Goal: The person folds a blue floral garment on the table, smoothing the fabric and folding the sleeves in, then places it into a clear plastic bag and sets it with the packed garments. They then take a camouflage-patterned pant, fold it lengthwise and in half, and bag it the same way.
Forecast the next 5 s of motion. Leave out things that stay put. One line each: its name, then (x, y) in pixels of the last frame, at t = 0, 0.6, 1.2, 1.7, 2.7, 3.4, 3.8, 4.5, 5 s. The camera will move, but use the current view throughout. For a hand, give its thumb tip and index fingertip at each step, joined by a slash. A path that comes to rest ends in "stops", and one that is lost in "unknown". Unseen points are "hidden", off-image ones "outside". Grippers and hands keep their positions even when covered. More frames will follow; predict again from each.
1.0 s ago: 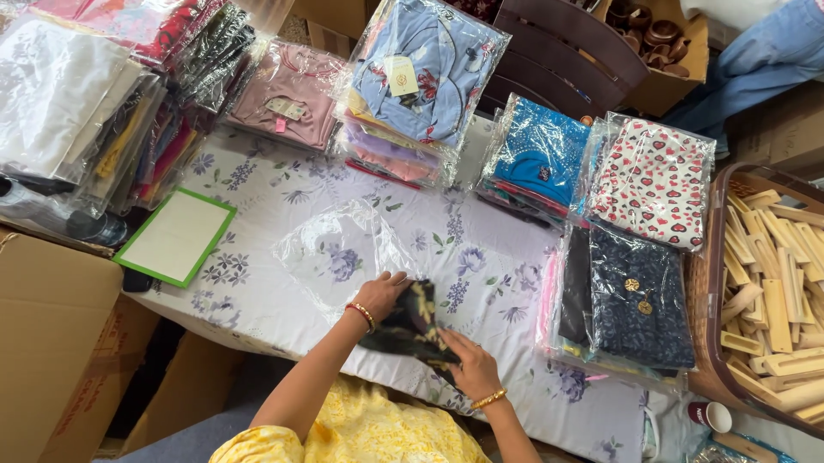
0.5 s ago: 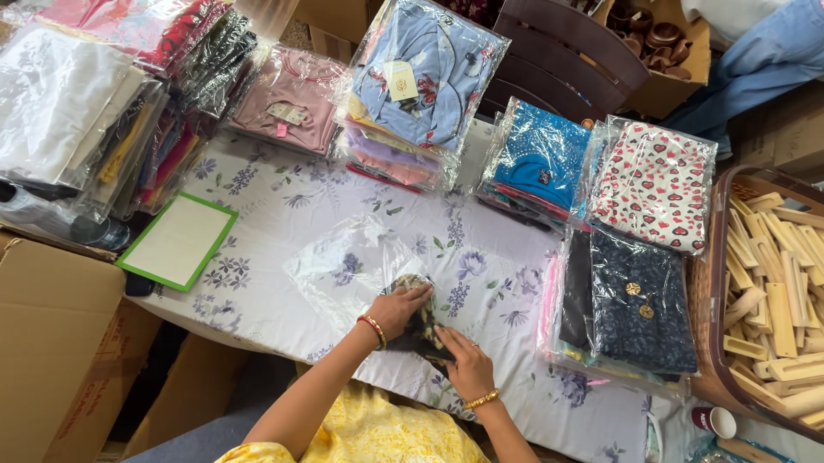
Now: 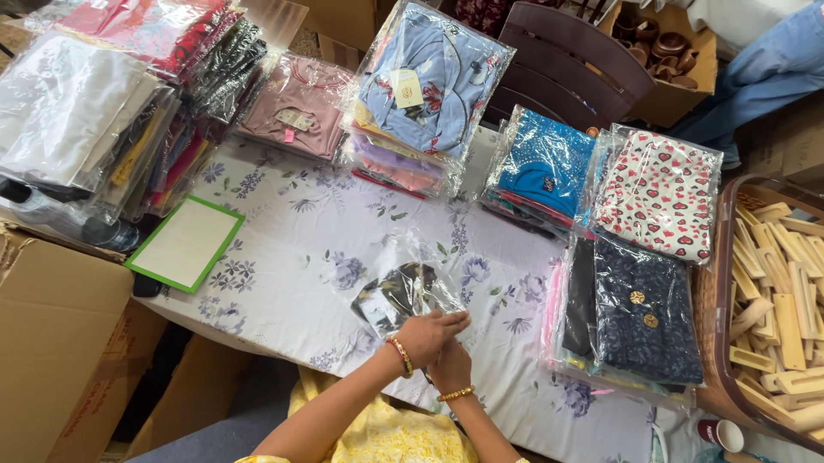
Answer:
camouflage pant: (406, 302) (406, 303) (404, 300) (406, 302) (409, 294) (392, 297) (388, 296) (379, 283) (380, 279)
clear plastic bag: (404, 288) (408, 300) (406, 299) (408, 297) (410, 287) (392, 291) (389, 295) (385, 280) (386, 279)
left hand: (437, 348)/(466, 320) (400, 336)/(414, 315) (382, 324)/(391, 310) (412, 234)/(413, 225) (404, 206)/(399, 209) (353, 295)/(349, 277) (322, 278)/(315, 273) (306, 271)/(296, 259) (390, 364)/(399, 324)
right hand: (428, 345)/(437, 332) (405, 365)/(403, 332) (395, 341)/(397, 304) (393, 338)/(395, 301) (390, 331)/(393, 296) (388, 319)/(395, 288) (382, 313)/(392, 277) (414, 329)/(417, 300) (459, 306)/(462, 293)

